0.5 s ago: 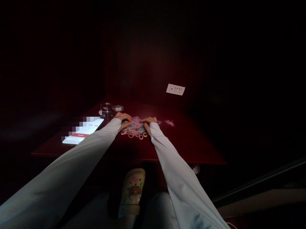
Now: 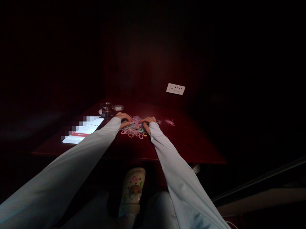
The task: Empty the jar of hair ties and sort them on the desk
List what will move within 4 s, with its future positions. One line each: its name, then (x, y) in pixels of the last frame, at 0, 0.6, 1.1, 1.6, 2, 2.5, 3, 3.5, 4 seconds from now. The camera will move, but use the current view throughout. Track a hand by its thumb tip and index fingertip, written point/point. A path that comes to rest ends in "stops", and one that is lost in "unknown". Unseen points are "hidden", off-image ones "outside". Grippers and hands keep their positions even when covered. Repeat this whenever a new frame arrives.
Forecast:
pink hair tie: hidden (134, 122) (133, 123) (133, 123) (171, 121) (174, 122) hidden hidden hidden
left hand: (132, 123)/(129, 123) (132, 122)/(129, 122) (133, 122)/(130, 123) (133, 122)/(130, 123) (132, 121)/(132, 121) (132, 120)/(132, 121) (131, 120)/(132, 121) (130, 119)/(132, 120) (132, 124)/(137, 124)
right hand: (143, 123)/(138, 123) (136, 125)/(135, 122) (132, 126)/(133, 124) (133, 124)/(134, 124) (168, 117)/(168, 120) (176, 119)/(176, 122) (176, 125)/(174, 123) (164, 120)/(162, 115) (145, 122)/(140, 123)

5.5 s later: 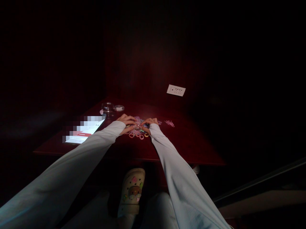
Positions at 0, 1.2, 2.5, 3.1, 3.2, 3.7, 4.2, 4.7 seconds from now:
pink hair tie: hidden (142, 123) (174, 122) (175, 125) (172, 123) hidden hidden hidden
left hand: (135, 126)/(137, 125) (135, 127)/(139, 123) (134, 125)/(138, 121) (133, 122)/(136, 119) (132, 121)/(135, 118) stops
right hand: (139, 127)/(139, 125) (141, 121)/(141, 123) (176, 120)/(175, 123) (178, 121)/(175, 123) (175, 120)/(172, 122) (149, 120)/(148, 123) stops

